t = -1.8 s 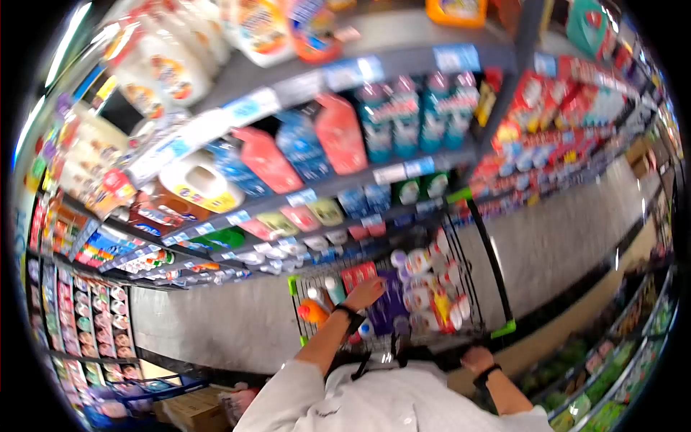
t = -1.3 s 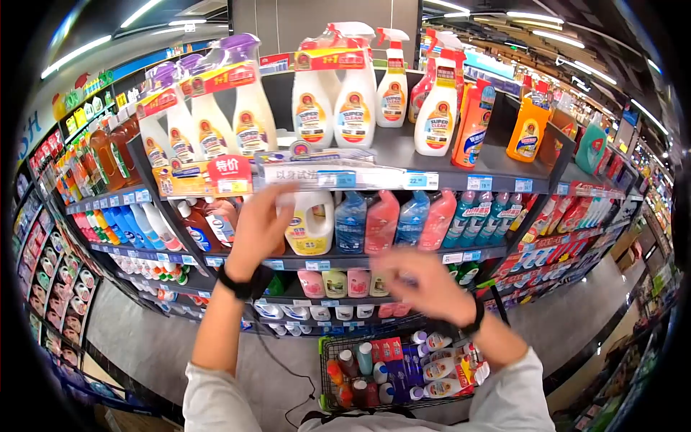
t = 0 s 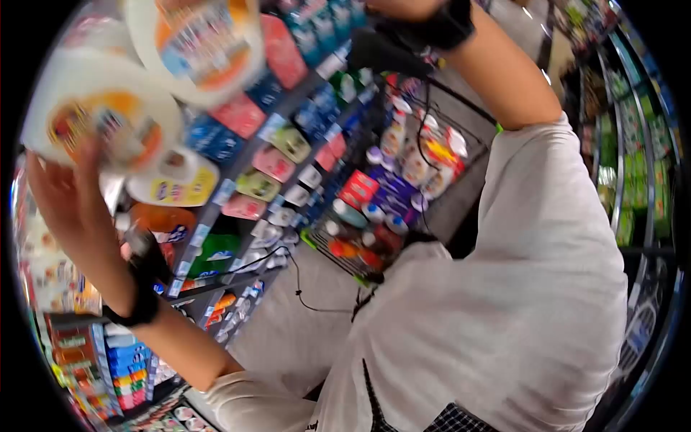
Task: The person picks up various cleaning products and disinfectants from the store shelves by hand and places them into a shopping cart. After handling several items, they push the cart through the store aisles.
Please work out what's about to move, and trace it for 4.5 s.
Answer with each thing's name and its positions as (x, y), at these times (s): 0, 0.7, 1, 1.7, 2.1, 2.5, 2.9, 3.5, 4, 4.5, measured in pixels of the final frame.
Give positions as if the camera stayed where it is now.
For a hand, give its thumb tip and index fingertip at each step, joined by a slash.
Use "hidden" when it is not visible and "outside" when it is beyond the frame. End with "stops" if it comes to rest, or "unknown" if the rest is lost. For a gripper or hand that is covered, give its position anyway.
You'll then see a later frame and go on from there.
twin pack of white spray bottles with red nozzles: (151, 70) (383, 151) (385, 146) (390, 141) stops
twin pack of white spray bottles with purple triggers: (40, 209) (40, 209) (40, 209) (40, 209) (40, 209) (40, 209) (37, 208) hidden (260, 202) (412, 218)
left hand: (92, 132)/(69, 113) (382, 141)/(370, 136) (387, 125)/(376, 123) (387, 158)/(382, 161) (313, 237)/(314, 233) (137, 333)/(132, 323) unknown

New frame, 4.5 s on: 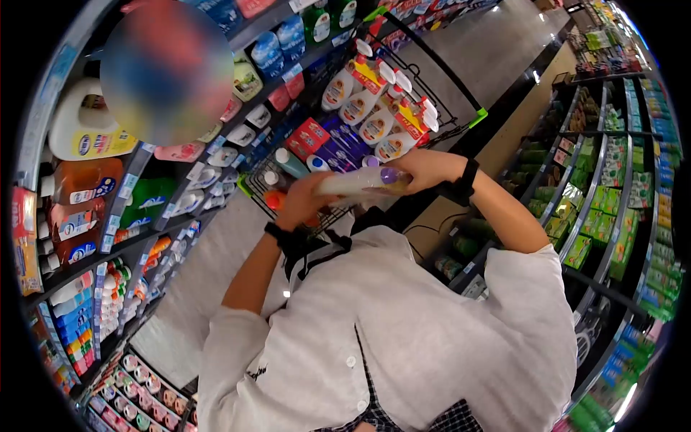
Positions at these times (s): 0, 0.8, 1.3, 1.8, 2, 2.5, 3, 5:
black wire shopping cart with green corners: (345, 135) (345, 135) (342, 147) (345, 153) (342, 148) (334, 144) (323, 162) (226, 266)
twin pack of white spray bottles with purple triggers: (362, 184) (387, 135) (386, 130) (386, 133) (382, 133) (240, 286) stops
left hand: (335, 193)/(332, 171) (384, 143)/(376, 137) (329, 210)/(327, 213) (320, 236)/(318, 236) (319, 237)/(316, 230) (313, 243)/(305, 235) (301, 254)/(298, 255) (211, 315)/(212, 308)
right hand: (400, 195)/(386, 171) (408, 130)/(398, 120) (403, 124)/(411, 118) (415, 132)/(423, 125) (415, 131)/(422, 127) (461, 115)/(476, 100) (452, 126)/(461, 123) (287, 331)/(300, 315)

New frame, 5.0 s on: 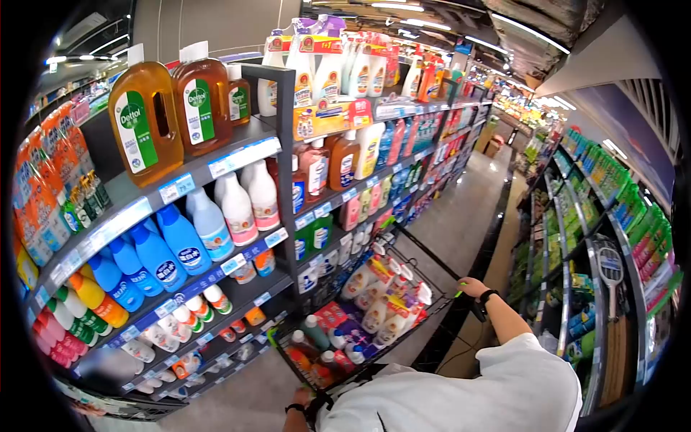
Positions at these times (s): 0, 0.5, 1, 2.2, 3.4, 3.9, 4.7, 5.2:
black wire shopping cart with green corners: (356, 319) (346, 330) (340, 333) stops
twin pack of white spray bottles with purple triggers: (315, 69) hidden hidden (283, 74) (355, 289) (356, 296) (348, 296) (348, 296)
left hand: (311, 392)/(311, 387) (294, 385)/(296, 388) (267, 333)/(267, 324) (311, 64)/(300, 56) (358, 281)/(348, 271) (348, 282)/(345, 272) (258, 324)/(259, 321) (127, 308)/(137, 304)
right hand: (457, 286)/(458, 280) (447, 296)/(445, 294) (453, 240)/(448, 237) (330, 88)/(332, 79) (384, 278)/(376, 271) (365, 290)/(364, 287) (361, 281)/(362, 271) (304, 347)/(298, 340)

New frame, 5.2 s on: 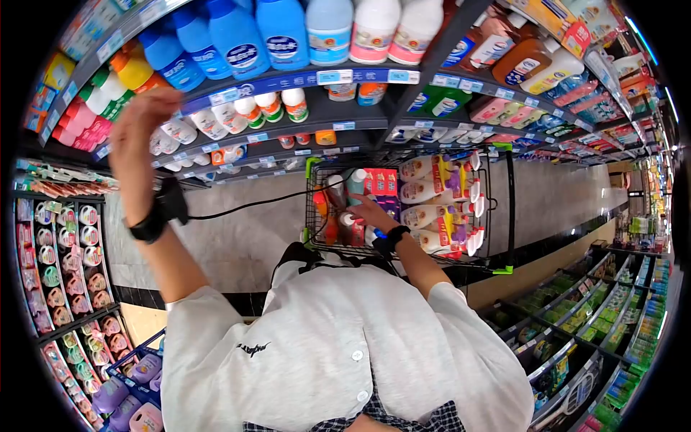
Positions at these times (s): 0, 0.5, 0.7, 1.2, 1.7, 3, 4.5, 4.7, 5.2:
large amber Dettol bottle: hidden hidden hidden hidden hidden (428, 221) (411, 233) stops
right hand: (353, 205)/(352, 192) (349, 189)/(345, 180) (366, 87)/(354, 79) unknown

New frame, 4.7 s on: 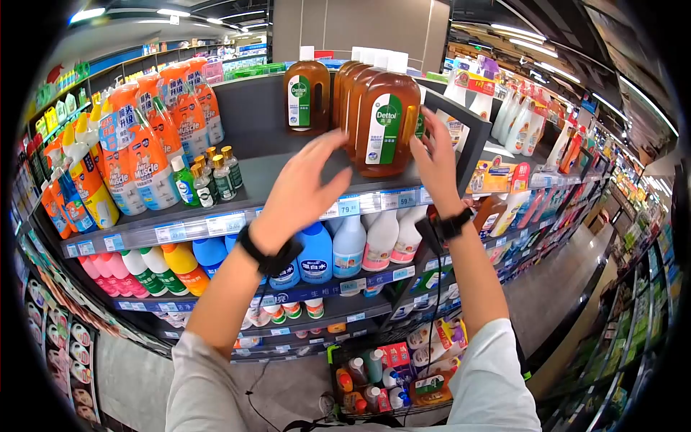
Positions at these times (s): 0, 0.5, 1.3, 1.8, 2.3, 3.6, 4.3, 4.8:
large amber Dettol bottle: (384, 121) (388, 124) (436, 351) (430, 364) (430, 361) (421, 366) stops
large amber Dettol bottle: (362, 103) (362, 103) hidden hidden hidden (376, 113) (475, 296) (429, 340)
left hand: (346, 169)/(343, 134) (384, 129)/(373, 119) (415, 349)/(424, 338) (429, 360)/(421, 352) (429, 360)/(424, 359) (363, 123)/(352, 114) (449, 308)/(454, 286) (416, 335)/(415, 329)
right hand: (413, 137)/(423, 111) (401, 106)/(398, 99) (438, 365)/(439, 345) (427, 363)/(435, 357) (446, 359)/(451, 352) (397, 115)/(396, 107) (486, 320)/(471, 283) (423, 338)/(426, 327)

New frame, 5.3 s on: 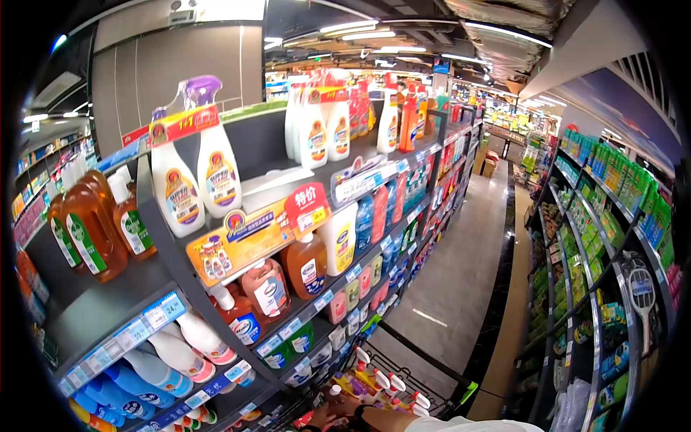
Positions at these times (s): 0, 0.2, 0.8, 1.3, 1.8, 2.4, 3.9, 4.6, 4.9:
black wire shopping cart with green corners: (373, 400) (373, 400) outside outside outside outside outside stops
large amber Dettol bottle: (329, 404) (333, 402) (309, 413) stops
left hand: (326, 401)/(329, 403) (330, 413)/(331, 412) outside outside outside outside unknown
right hand: (329, 405)/(332, 396) (338, 405)/(337, 404) outside outside (467, 406)/(462, 398) (435, 407)/(445, 392) unknown

